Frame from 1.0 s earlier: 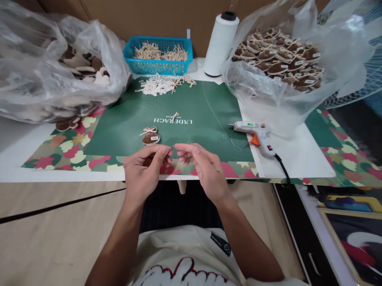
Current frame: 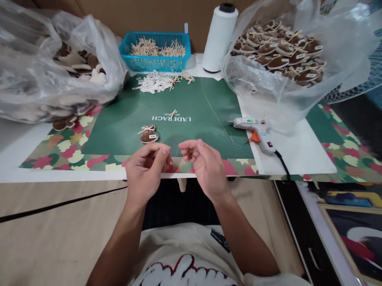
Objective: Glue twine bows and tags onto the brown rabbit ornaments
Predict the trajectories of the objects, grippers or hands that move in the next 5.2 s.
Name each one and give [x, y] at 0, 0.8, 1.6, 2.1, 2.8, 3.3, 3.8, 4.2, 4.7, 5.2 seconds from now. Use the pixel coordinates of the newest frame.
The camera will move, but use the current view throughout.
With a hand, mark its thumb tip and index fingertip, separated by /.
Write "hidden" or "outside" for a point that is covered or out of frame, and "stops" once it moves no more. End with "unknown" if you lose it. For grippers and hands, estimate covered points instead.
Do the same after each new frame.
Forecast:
left hand: [169, 146]/[170, 154] [167, 153]/[170, 150] [176, 152]/[176, 154] [174, 165]/[180, 163] [162, 156]/[164, 165] [152, 154]/[151, 163] [167, 166]/[167, 167] [162, 160]/[166, 158] [151, 152]/[153, 158] [167, 151]/[170, 169]
right hand: [197, 138]/[179, 148] [193, 155]/[171, 146] [227, 144]/[192, 125] [222, 162]/[191, 130] [238, 173]/[217, 131] [217, 171]/[207, 141] [164, 170]/[159, 168] [185, 153]/[181, 159] [229, 181]/[243, 195] [197, 197]/[194, 188]

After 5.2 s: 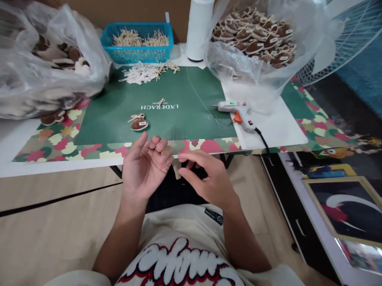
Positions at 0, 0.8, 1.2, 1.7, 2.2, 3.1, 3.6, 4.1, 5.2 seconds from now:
left hand: [150, 128]/[155, 145] [165, 147]/[167, 146] [229, 183]/[226, 186] [193, 161]/[193, 153] [188, 135]/[190, 139] [140, 107]/[173, 119] [181, 134]/[190, 135] [191, 150]/[186, 147] [176, 125]/[177, 130]
right hand: [182, 168]/[179, 161] [214, 130]/[206, 145] [240, 119]/[225, 138] [228, 107]/[223, 127] [211, 77]/[210, 100] [157, 118]/[151, 119] [177, 130]/[169, 126] [173, 144]/[171, 144] [185, 125]/[187, 135]

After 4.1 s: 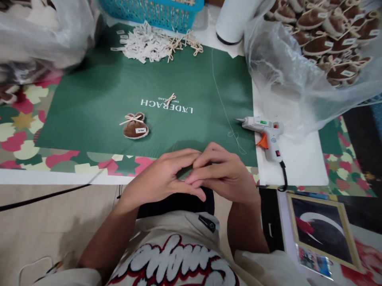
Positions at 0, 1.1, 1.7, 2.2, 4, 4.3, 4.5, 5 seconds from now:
brown rabbit ornament with bow and tag: [136, 127] [136, 127] [136, 127] [136, 127] [136, 127] [136, 127] [136, 127] [127, 132]
left hand: [212, 197]/[201, 182] [196, 156]/[194, 158] [180, 150]/[177, 148] [180, 150]/[180, 148] [202, 190]/[194, 146] [161, 181]/[189, 175] [26, 140]/[81, 136] [68, 137]/[65, 128]
right hand: [189, 185]/[186, 184] [210, 161]/[207, 168] [201, 140]/[193, 147] [195, 148]/[191, 146] [201, 209]/[173, 149] [127, 221]/[134, 163] [127, 253]/[106, 216] [123, 147]/[118, 120]

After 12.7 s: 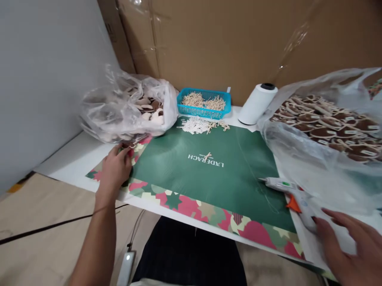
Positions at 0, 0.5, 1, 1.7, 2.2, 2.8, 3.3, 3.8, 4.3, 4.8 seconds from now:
brown rabbit ornament: [124, 149] [148, 154] [192, 176] [196, 179] stops
white hot glue gun: [292, 195] [294, 191] [271, 191] [232, 179] [233, 178] [240, 184] [237, 190] [241, 190] [244, 190] [248, 191]
long translucent glue stick: hidden hidden [339, 217] [310, 175] [311, 175] [322, 191] [320, 198] [323, 199] [333, 205] [344, 212]
left hand: [129, 155]/[132, 151] [156, 154]/[153, 147] [197, 193]/[201, 180] [200, 198]/[203, 190] [201, 199]/[203, 191] [197, 199]/[201, 194] stops
right hand: [312, 218]/[309, 206] [294, 202]/[302, 210] [258, 205]/[252, 196] [228, 191]/[228, 193] [230, 191]/[233, 194] [234, 197]/[233, 199] [235, 204]/[237, 207] [239, 205]/[241, 207] unknown

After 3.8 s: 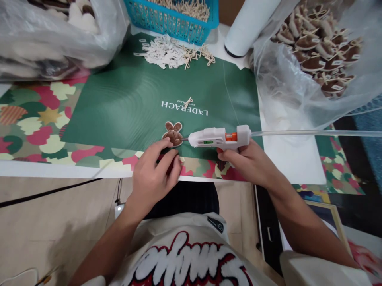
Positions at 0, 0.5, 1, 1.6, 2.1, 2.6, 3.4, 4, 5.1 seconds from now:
white hot glue gun: [223, 139] [228, 139] [232, 139] [254, 121] stops
long translucent glue stick: [313, 133] [323, 137] [333, 141] hidden hidden hidden hidden hidden hidden
beige twine bow: [187, 103] [187, 103] [187, 103] [188, 98] [174, 121] [172, 125] [172, 128] [172, 127] [171, 131]
left hand: [175, 159]/[179, 154] [175, 159]/[179, 154] [174, 158]/[177, 153] [171, 157]/[175, 153] [166, 153]/[168, 135] [167, 126]/[166, 122] [166, 132]/[170, 131] [165, 131]/[171, 131] [166, 135]/[168, 131]

